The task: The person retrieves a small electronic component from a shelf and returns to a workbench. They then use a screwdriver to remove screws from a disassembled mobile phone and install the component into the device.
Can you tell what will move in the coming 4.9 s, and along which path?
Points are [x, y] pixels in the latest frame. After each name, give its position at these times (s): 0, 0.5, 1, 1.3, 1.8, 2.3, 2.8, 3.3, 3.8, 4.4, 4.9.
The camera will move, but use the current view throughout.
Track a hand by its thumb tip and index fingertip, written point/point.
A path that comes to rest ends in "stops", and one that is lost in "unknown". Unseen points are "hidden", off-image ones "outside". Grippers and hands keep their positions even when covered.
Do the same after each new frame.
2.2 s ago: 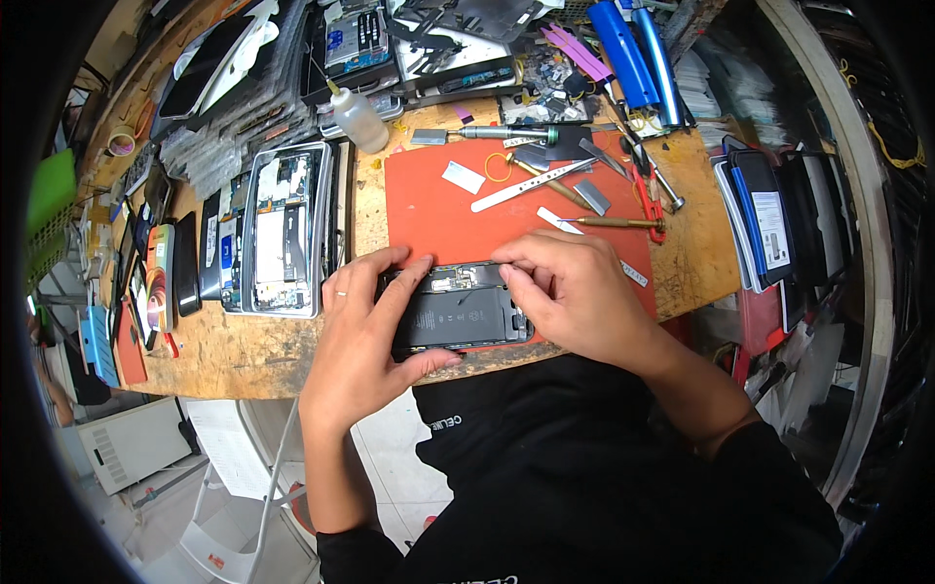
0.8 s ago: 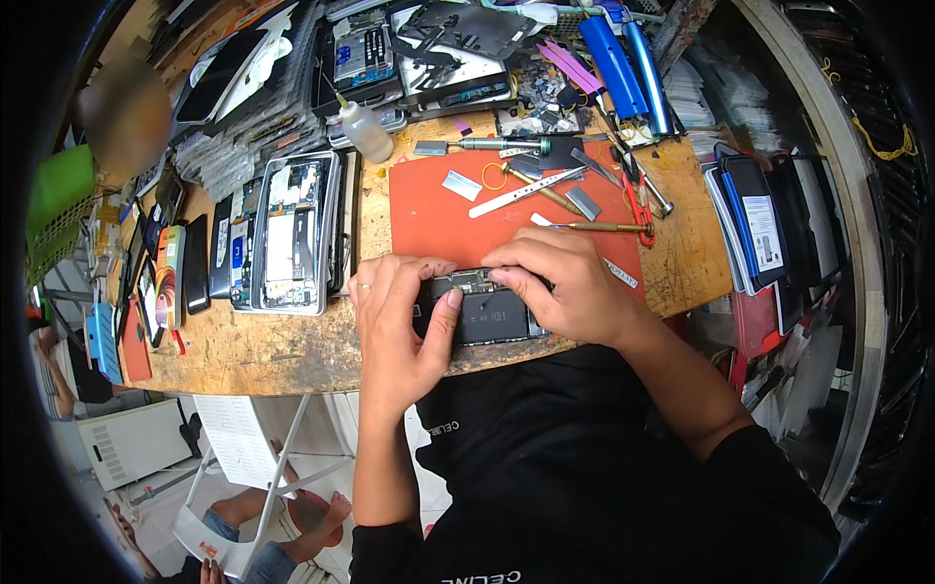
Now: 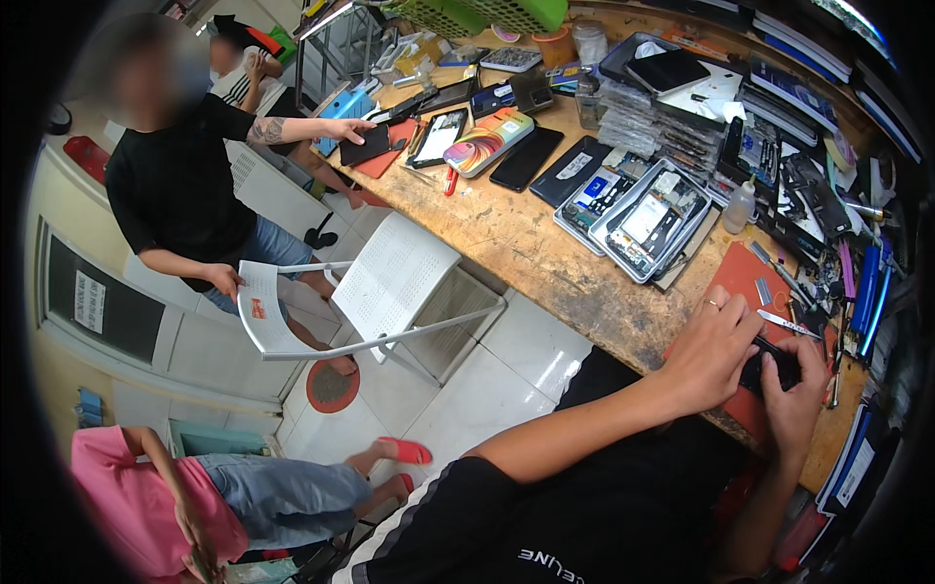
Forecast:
opened black phone with exposed battery: [765, 368] [753, 362] stops
right hand: [771, 362]/[781, 354] [757, 365]/[770, 357] [756, 362]/[770, 351] [752, 361]/[769, 351] [751, 358]/[768, 350] [750, 360]/[770, 353] [752, 363]/[769, 356] [751, 364]/[769, 360] [751, 358]/[770, 351] stops

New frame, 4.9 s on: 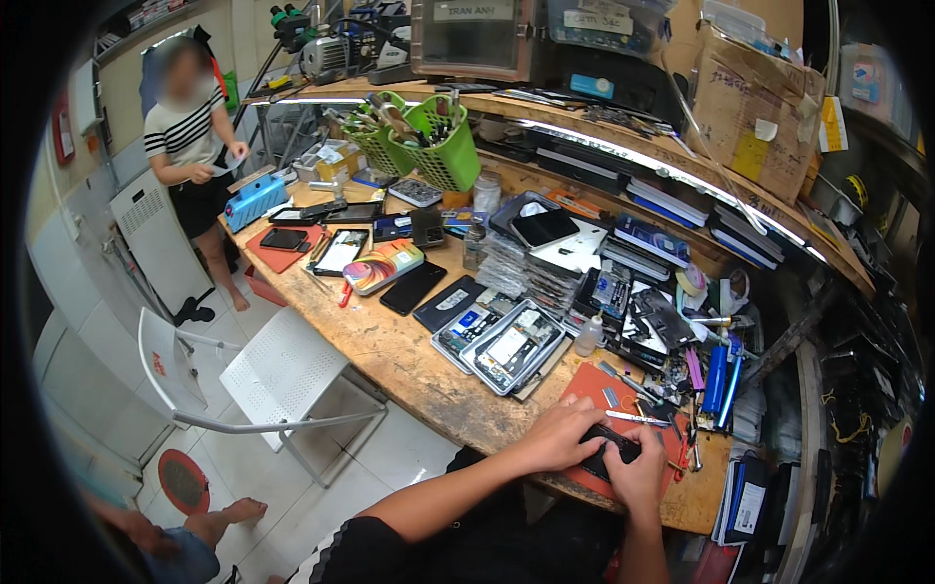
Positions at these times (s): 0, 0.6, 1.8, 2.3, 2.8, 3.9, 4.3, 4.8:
opened black phone with exposed battery: [606, 451] [600, 452] [603, 453] [599, 457] [599, 457] [603, 426] [581, 418] [581, 423]
left hand: [600, 441]/[603, 423] [594, 443]/[597, 426] [594, 439]/[598, 424] [591, 442]/[601, 427] [593, 445]/[600, 429] [562, 461]/[569, 442] [577, 474]/[576, 443] [578, 482]/[578, 440]
right hand: [611, 445]/[626, 443] [604, 445]/[622, 441] [644, 453]/[648, 441] [604, 448]/[609, 446] [602, 449]/[608, 446] [629, 443]/[617, 434] [603, 459]/[599, 441] [588, 485]/[591, 466]

